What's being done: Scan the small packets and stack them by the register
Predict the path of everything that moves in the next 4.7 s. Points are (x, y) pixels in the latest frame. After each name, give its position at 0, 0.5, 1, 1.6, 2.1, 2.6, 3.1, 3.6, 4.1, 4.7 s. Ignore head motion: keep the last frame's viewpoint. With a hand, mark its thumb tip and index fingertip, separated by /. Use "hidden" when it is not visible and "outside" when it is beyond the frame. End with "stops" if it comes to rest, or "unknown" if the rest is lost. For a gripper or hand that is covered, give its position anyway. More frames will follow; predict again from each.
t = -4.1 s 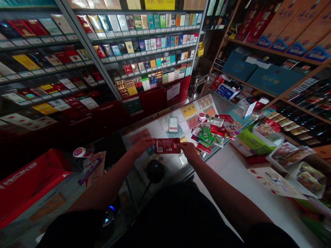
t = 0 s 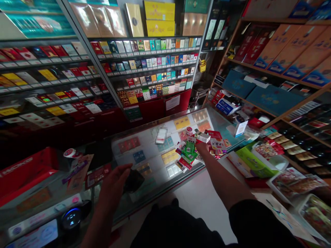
green and white snack packet: (190, 149) (188, 150) (174, 153) (160, 150) (150, 152) (151, 154) (151, 156) (146, 153) (140, 155) (137, 155)
left hand: (131, 168)/(132, 166) (144, 158)/(146, 157) unknown
right hand: (194, 145)/(196, 145) (192, 146)/(192, 146) (178, 152)/(179, 153) (165, 155)/(166, 156) (157, 159)/(157, 162) (160, 158)/(162, 160) (160, 158)/(162, 160) (155, 157)/(155, 158) (149, 158)/(149, 160) (148, 157)/(148, 158)

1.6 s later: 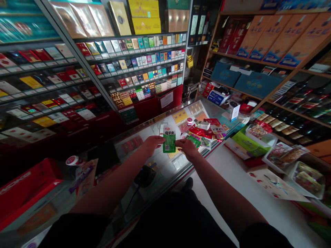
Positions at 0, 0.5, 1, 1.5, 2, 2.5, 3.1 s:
green and white snack packet: (169, 138) (160, 141) (161, 144) (160, 146) (155, 145) (149, 148) (146, 148)
left hand: (168, 139)/(165, 140) (157, 133)/(154, 134) (156, 135)/(152, 136) (155, 140)/(152, 142) (150, 139)/(147, 140) (143, 143)/(142, 142) (139, 142)/(139, 142)
right hand: (174, 142)/(174, 144) (167, 148)/(167, 151) (169, 147)/(171, 149) (169, 148)/(170, 150) (163, 148)/(163, 150) (157, 150)/(157, 152) (156, 149)/(156, 151)

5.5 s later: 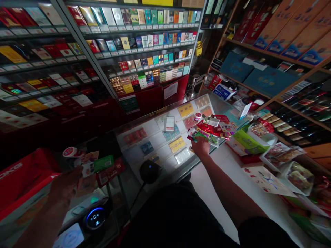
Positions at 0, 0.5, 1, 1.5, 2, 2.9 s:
green and white snack packet: (198, 136) (198, 136) (196, 137) (184, 141) (182, 141) (167, 143)
right hand: (193, 141)/(195, 138) (200, 140)/(205, 135) (199, 138)/(199, 139) (190, 144)/(190, 147) (191, 144)/(192, 149) (177, 145)/(176, 147)

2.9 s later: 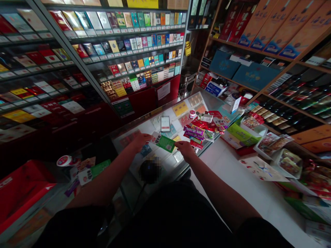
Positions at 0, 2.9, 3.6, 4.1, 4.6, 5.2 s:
green and white snack packet: (163, 142) hidden (91, 167) stops
small brown and cream packet: hidden hidden (190, 150) (188, 151) (182, 145) (175, 142)
right hand: (174, 143)/(173, 145) (187, 150)/(186, 149) (191, 155)/(192, 150) (187, 152)/(188, 155) (184, 147)/(183, 148) (179, 148)/(178, 148)

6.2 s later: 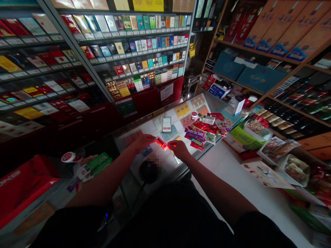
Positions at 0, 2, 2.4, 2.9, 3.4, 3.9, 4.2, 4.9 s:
small brown and cream packet: (162, 144) (135, 145) (128, 146) stops
red and white gum bottle: (194, 116) (194, 116) (194, 116) (194, 116) (194, 116) (194, 116) (194, 115) (189, 122)
left hand: (158, 140)/(157, 141) (131, 144)/(129, 147) (122, 147)/(121, 149) (123, 145)/(122, 147) (137, 144)/(134, 144) (138, 166)/(133, 165) (145, 162)/(139, 162) (167, 143)/(163, 138)
right hand: (169, 146)/(167, 147) (163, 148)/(163, 151) (172, 150)/(171, 151) (187, 146)/(186, 148) (198, 121)/(198, 119) (195, 117)/(193, 111) (193, 117)/(193, 113) (189, 125)/(189, 120)

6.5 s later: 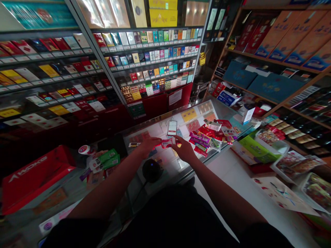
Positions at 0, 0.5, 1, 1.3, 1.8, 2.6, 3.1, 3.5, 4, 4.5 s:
red and white gum bottle: (168, 143) (166, 147) (165, 150) (163, 149) (162, 147) (151, 140) (138, 134) (131, 135) stops
left hand: (162, 142)/(163, 142) (160, 142)/(160, 144) (158, 143)/(158, 146) (157, 142)/(158, 144) (154, 141)/(155, 143) (140, 138)/(144, 142) (130, 146)/(135, 148) (126, 148)/(130, 152) (127, 149)/(130, 152) (133, 147)/(136, 149)
right hand: (172, 145)/(173, 136) (170, 151)/(172, 142) (169, 155)/(170, 145) (168, 155)/(169, 144) (165, 150)/(168, 140) (152, 141)/(154, 135) (138, 136)/(139, 130) (132, 137)/(132, 133) (130, 139)/(129, 134) (136, 138)/(136, 135)

